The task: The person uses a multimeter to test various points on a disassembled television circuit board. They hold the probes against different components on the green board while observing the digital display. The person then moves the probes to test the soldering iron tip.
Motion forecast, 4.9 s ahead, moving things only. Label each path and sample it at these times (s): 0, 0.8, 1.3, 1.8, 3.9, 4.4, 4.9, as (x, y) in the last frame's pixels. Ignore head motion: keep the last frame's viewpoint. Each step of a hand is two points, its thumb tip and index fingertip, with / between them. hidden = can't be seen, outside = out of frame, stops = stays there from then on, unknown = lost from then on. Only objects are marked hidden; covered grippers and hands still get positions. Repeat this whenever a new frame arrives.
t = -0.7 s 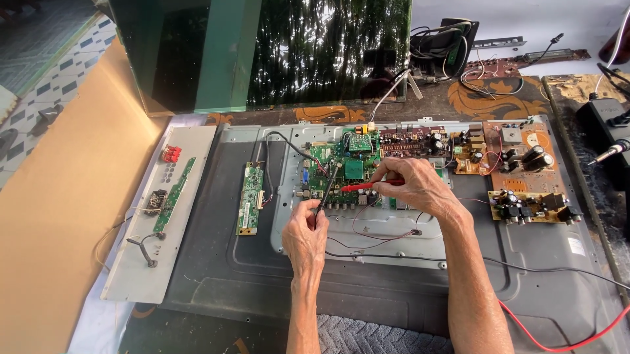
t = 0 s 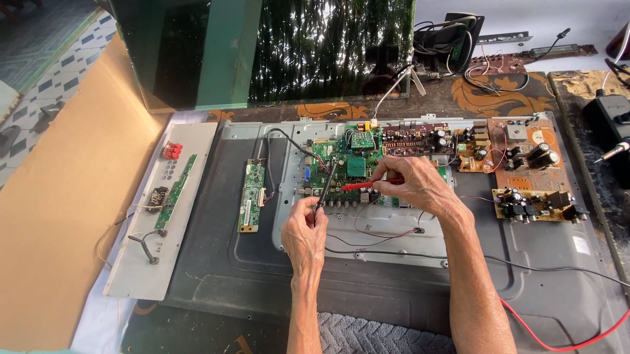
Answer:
red multimeter probe: (368, 184) (359, 192) (372, 178) (326, 174) outside outside outside
black multimeter probe: (325, 191) (323, 191) (328, 188) (339, 197) outside hidden hidden
left hand: (318, 213)/(318, 205) (317, 212)/(317, 204) (323, 209)/(321, 201) (329, 209)/(331, 198) unknown
right hand: (374, 188)/(375, 185) (370, 196)/(368, 192) (383, 174)/(380, 171) (332, 183)/(330, 187) outside outside (618, 216)/(623, 217)

